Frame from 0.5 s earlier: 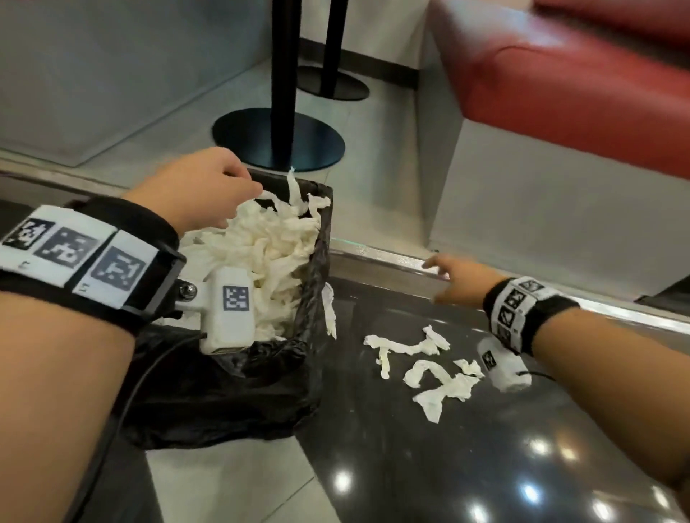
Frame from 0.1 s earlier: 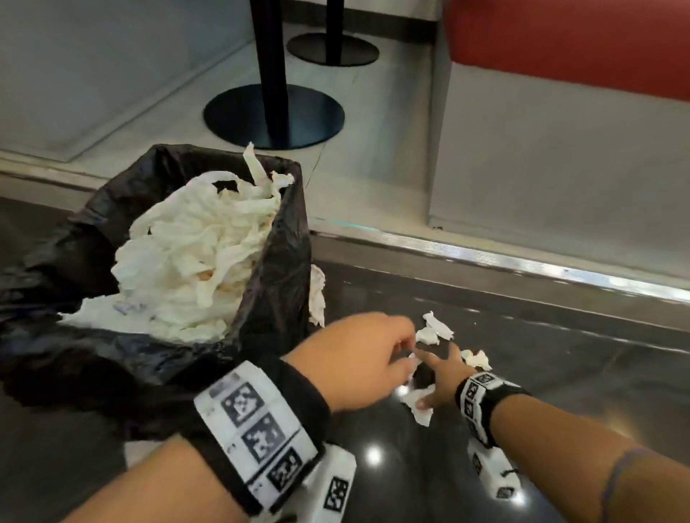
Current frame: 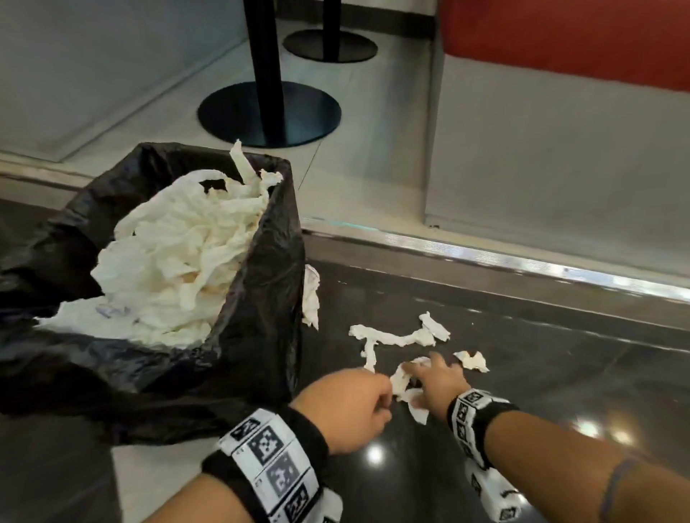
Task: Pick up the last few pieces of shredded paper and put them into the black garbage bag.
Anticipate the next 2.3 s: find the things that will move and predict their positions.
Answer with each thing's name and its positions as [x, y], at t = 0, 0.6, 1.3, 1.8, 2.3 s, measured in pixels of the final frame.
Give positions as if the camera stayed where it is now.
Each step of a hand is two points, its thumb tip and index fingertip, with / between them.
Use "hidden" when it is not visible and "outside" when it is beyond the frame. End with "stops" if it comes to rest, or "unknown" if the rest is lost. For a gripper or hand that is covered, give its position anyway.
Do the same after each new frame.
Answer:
short white paper strip: [310, 295] [310, 295] [374, 354] [329, 74] hidden
long branched white paper strip: [396, 339] [396, 339] [399, 387] [337, 160] hidden
curled white paper strip: [410, 391] [511, 341] [471, 320] [460, 334] [444, 354]
small white paper scrap: [471, 361] [471, 361] [471, 361] [425, 345] [447, 338]
left hand: [391, 409]/[389, 401] [373, 327]/[334, 286] [379, 370]/[377, 371] [298, 59]/[293, 79] [238, 296]/[238, 287]
right hand: [417, 400]/[404, 366] [509, 365]/[522, 378] [467, 336]/[467, 331] [430, 351]/[433, 350] [446, 354]/[453, 354]

